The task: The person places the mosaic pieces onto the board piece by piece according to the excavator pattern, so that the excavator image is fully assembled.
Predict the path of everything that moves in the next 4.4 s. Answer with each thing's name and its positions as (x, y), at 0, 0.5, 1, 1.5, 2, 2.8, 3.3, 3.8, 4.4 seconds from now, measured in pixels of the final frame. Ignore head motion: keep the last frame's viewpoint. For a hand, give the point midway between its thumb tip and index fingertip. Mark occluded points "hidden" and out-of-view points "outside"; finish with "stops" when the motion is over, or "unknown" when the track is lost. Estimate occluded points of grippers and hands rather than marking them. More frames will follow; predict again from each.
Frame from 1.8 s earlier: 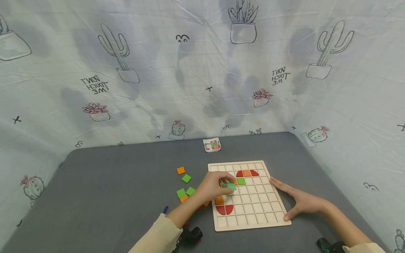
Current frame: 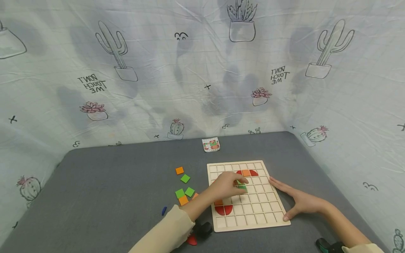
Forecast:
red quarter-circle tile: (186, 207) (186, 207) (186, 206) (185, 205) (178, 202) (170, 196) (171, 196) (198, 189) (242, 182)
left hand: (246, 190) (214, 184) (193, 203) (188, 207) (185, 204) (173, 197) (173, 197) (200, 189) (244, 184)

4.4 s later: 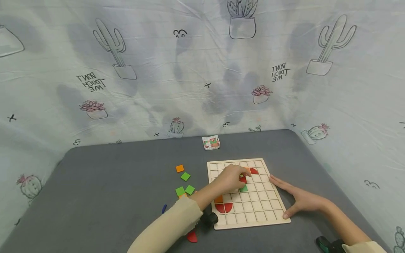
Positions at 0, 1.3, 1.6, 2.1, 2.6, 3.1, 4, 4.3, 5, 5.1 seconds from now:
left hand: (245, 182) (252, 178) (246, 175) (214, 175) (187, 180) (180, 192) (179, 193) (178, 191) (180, 188) (182, 188)

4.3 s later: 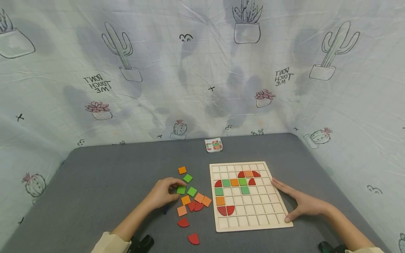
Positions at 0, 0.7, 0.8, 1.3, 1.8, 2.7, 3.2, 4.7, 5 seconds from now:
lime green square tile: (181, 190) (184, 187) (186, 188) (196, 184) (215, 180) (258, 179) stops
left hand: (181, 192) (184, 189) (186, 190) (196, 186) (217, 182) (260, 181) (263, 181) (215, 179) (199, 183)

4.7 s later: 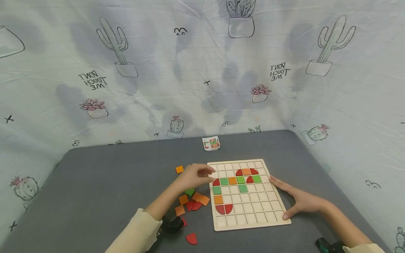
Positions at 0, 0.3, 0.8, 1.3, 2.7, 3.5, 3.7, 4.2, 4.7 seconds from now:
lime green square tile: (190, 192) (190, 192) (190, 191) (187, 189) (190, 187) (237, 186) (246, 186) (251, 186) (252, 187)
left hand: (213, 177) (196, 182) (191, 191) (189, 191) (193, 188) (240, 187) (249, 187) (254, 188) (256, 190)

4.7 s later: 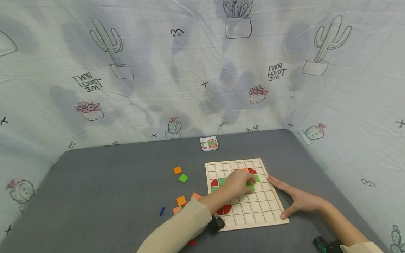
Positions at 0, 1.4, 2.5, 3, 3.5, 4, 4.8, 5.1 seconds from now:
lime green square tile: (184, 179) hidden (183, 178) (184, 180) (184, 181) (183, 180) (195, 181) (206, 182)
left hand: (254, 189) (201, 184) (184, 180) (185, 182) (185, 183) (184, 182) (196, 183) (208, 184)

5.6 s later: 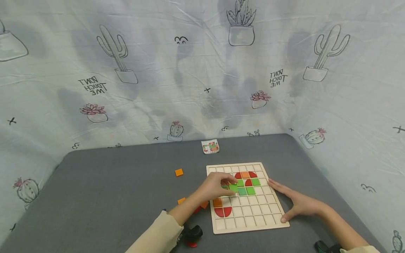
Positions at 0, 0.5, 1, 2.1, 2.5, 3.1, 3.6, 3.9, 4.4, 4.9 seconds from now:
lime green square tile: (233, 188) (255, 186) (258, 189) stops
light orange square tile: (196, 200) (196, 200) (196, 200) (196, 200) (196, 200) (196, 200) (196, 200) (196, 200) (197, 200) (192, 192)
left hand: (235, 190) (257, 189) (261, 192) (264, 191) (257, 192) (216, 184) (187, 176) (188, 181) (198, 201) (193, 194)

